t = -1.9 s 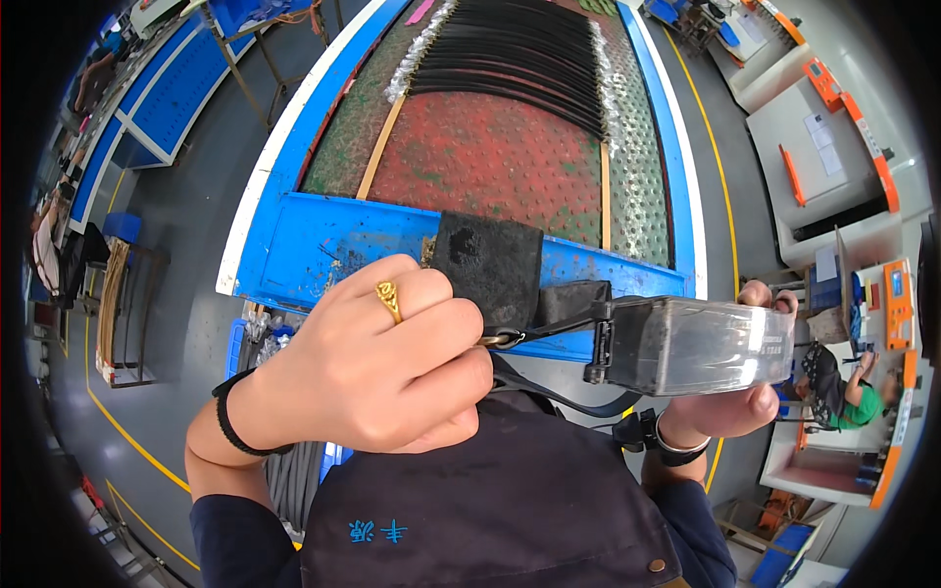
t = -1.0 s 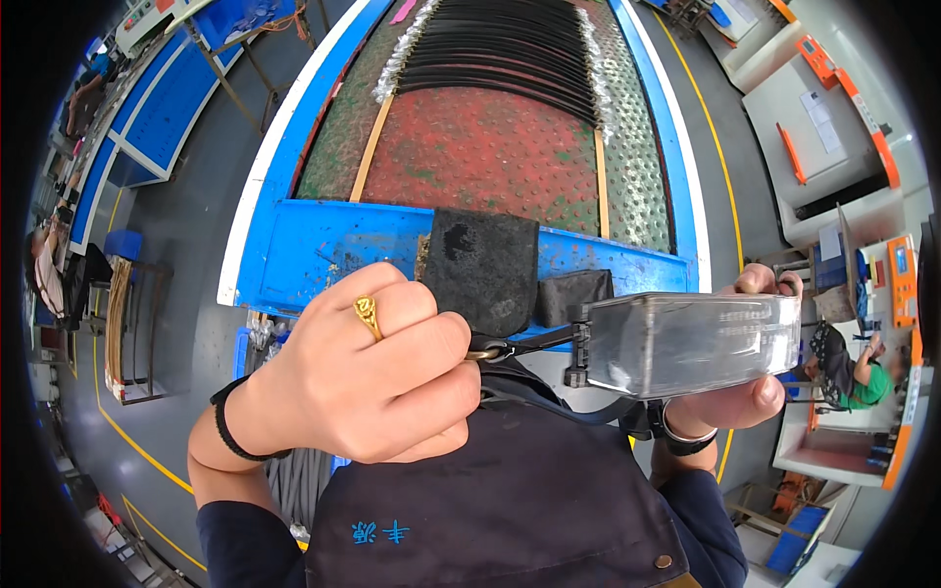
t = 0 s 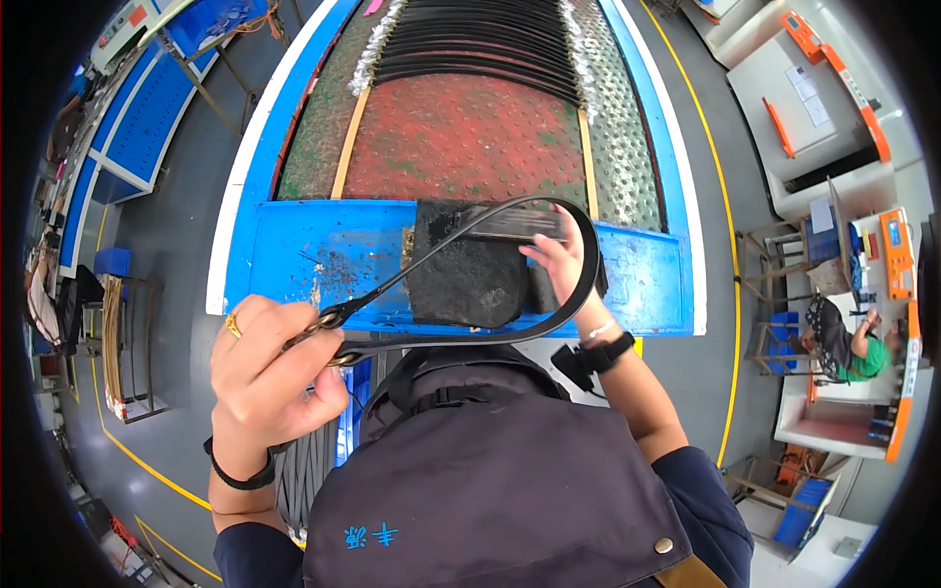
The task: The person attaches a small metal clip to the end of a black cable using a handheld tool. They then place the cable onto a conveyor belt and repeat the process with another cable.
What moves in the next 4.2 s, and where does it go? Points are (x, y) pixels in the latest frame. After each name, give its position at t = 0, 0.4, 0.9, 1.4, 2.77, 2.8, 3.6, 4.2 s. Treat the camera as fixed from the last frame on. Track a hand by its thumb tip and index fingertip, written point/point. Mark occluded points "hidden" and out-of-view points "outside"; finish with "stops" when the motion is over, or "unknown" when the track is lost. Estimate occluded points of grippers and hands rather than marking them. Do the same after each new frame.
black leather strap with metal clasps: (493, 210) (509, 216) (577, 283) (578, 311) (538, 342) (539, 343) (550, 345) (571, 347)
left hand: (317, 367)/(330, 338) (346, 366)/(360, 340) (427, 386)/(446, 371) (450, 402)/(451, 389) (366, 398)/(393, 386) (367, 398)/(395, 388) (377, 412)/(402, 392) (420, 402)/(436, 386)
right hand: (542, 235)/(554, 204) (536, 305)/(541, 293) (581, 471)/(562, 386) (554, 500)/(511, 404) (607, 292)/(600, 274) (622, 282)/(610, 261) (652, 279)/(636, 248) (623, 387)/(584, 341)

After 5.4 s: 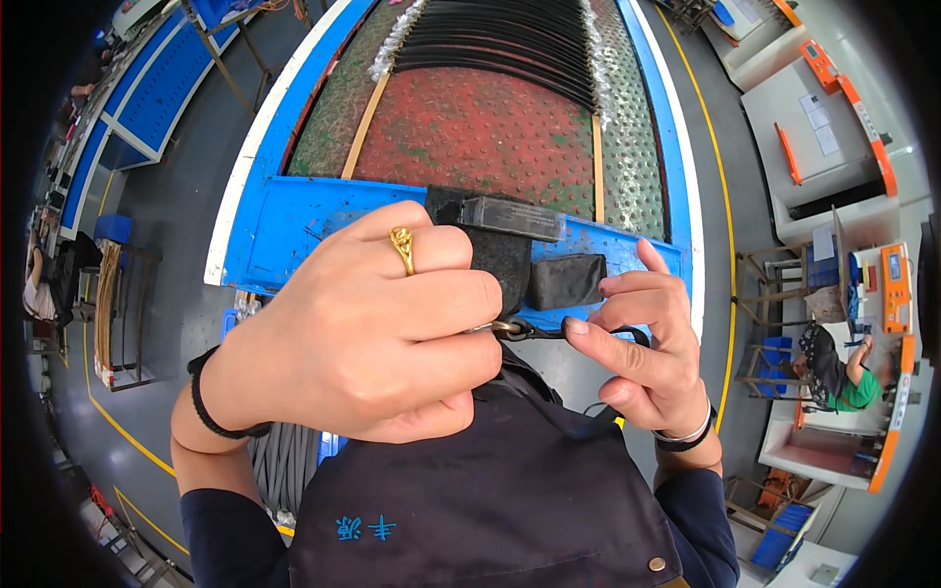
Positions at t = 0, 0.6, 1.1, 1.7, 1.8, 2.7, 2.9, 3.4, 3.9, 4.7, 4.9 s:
black leather strap with metal clasps: (553, 334) (607, 333) (605, 306) (520, 190) (506, 186) (539, 188) (536, 205) (545, 212) (559, 203) (565, 200) (562, 192)
clear plastic edge-paint applicator box: (512, 219) (512, 219) (512, 219) (512, 216) (509, 217) (600, 295) (579, 291) (568, 293) (598, 288) (611, 289) (638, 286)
left hand: (421, 375)/(450, 352) (442, 387)/(430, 371) (410, 366)/(440, 340) (355, 327)/(380, 291) (352, 325)/(372, 288) (407, 313)/(425, 285) (413, 327)/(428, 300) (417, 326)/(432, 302) (419, 332)/(439, 301) (419, 324)/(435, 295) (414, 322)/(429, 289)
right hand: (584, 404)/(559, 328) (594, 287)/(601, 267) (552, 315)/(560, 293) (540, 244)/(560, 208) (539, 245)/(559, 212) (741, 337)/(742, 214) (731, 334)/(733, 207) (720, 347)/(734, 213) (734, 330)/(729, 211) (734, 358)/(749, 229) (760, 334)/(751, 229)

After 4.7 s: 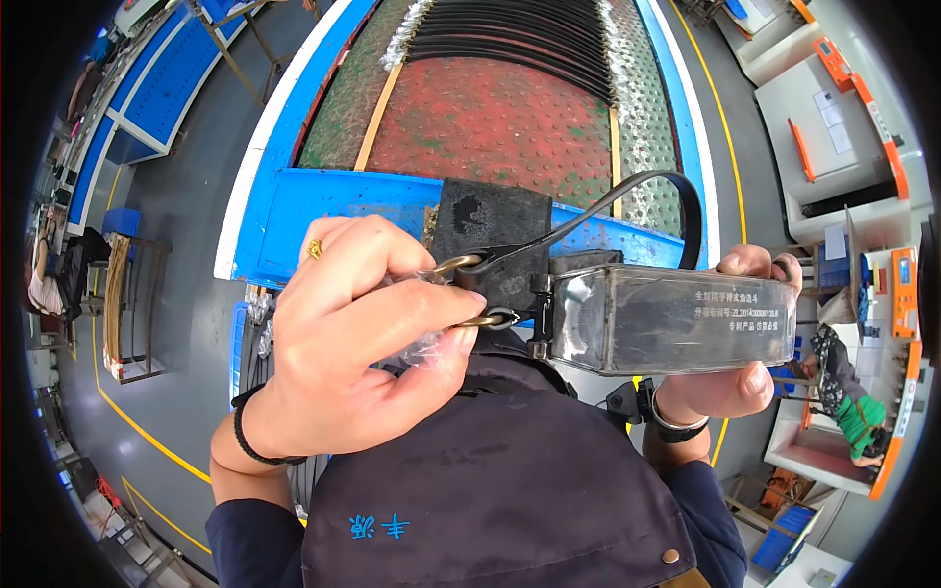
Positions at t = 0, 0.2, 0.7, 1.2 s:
black leather strap with metal clasps: (600, 204) (596, 196) (386, 137) (435, 101)
clear plastic edge-paint applicator box: (666, 319) (684, 310) (718, 192) (515, 207)
left hand: (442, 332)/(461, 304) (436, 329)/(454, 296) (309, 227)/(308, 229) (320, 238)/(302, 240)
right hand: (760, 372)/(777, 237) (784, 346)/(778, 236) (732, 242)/(732, 202) (557, 240)/(578, 208)

